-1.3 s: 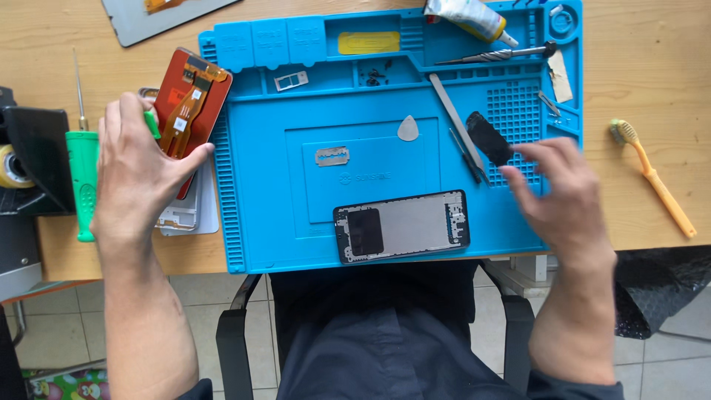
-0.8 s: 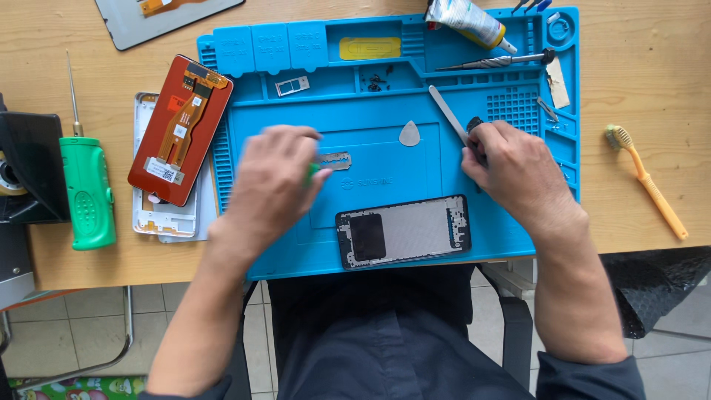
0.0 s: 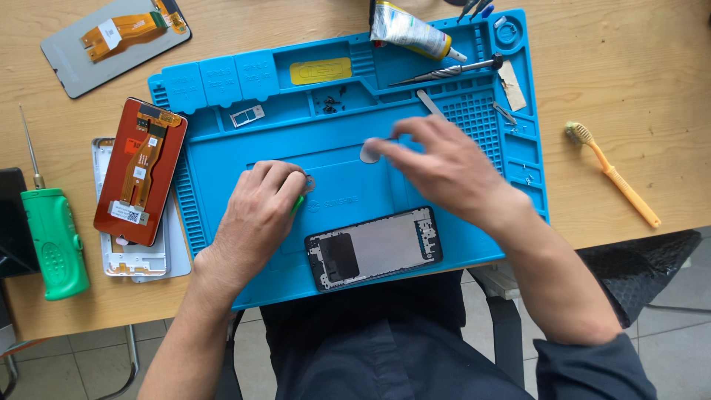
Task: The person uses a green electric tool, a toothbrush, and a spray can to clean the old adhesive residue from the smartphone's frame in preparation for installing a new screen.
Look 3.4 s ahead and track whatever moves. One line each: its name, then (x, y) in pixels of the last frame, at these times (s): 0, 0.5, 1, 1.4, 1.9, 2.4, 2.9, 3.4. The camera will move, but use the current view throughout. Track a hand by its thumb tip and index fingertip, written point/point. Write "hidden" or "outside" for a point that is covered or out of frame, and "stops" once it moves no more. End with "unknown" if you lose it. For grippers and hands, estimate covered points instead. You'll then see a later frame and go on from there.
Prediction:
small green plastic tool: (298, 202) (464, 97) hidden hidden hidden hidden (373, 181) (353, 257)
razor blade: (308, 182) (403, 129) (504, 73) stops
gray teardrop opening pick: (370, 152) (461, 142) (564, 131) (471, 55) (382, 62) stops
flat silver pry tool: (437, 114) (437, 114) (451, 134) (407, 120) (266, 67) (287, 66) stops
black oblong pad: (440, 144) (442, 144) (454, 163) (454, 163) (454, 163) (460, 164) (386, 194) hidden
orange toothbrush: (612, 173) (612, 173) (612, 173) (612, 173) (612, 173) (617, 174) (555, 181) (525, 211)
left hand: (305, 197)/(306, 186) (454, 91)/(479, 83) (469, 159)/(486, 156) (440, 145)/(452, 142) (321, 79)/(336, 68) (433, 142)/(464, 135) (391, 192)/(381, 182) (374, 290)/(353, 251)
right hand: (405, 161)/(380, 141) (453, 176)/(455, 172) (576, 130)/(576, 132) (482, 54)/(482, 44) (477, 73)/(470, 59) (633, 196)/(637, 195) (568, 206)/(574, 196) (542, 250)/(538, 222)

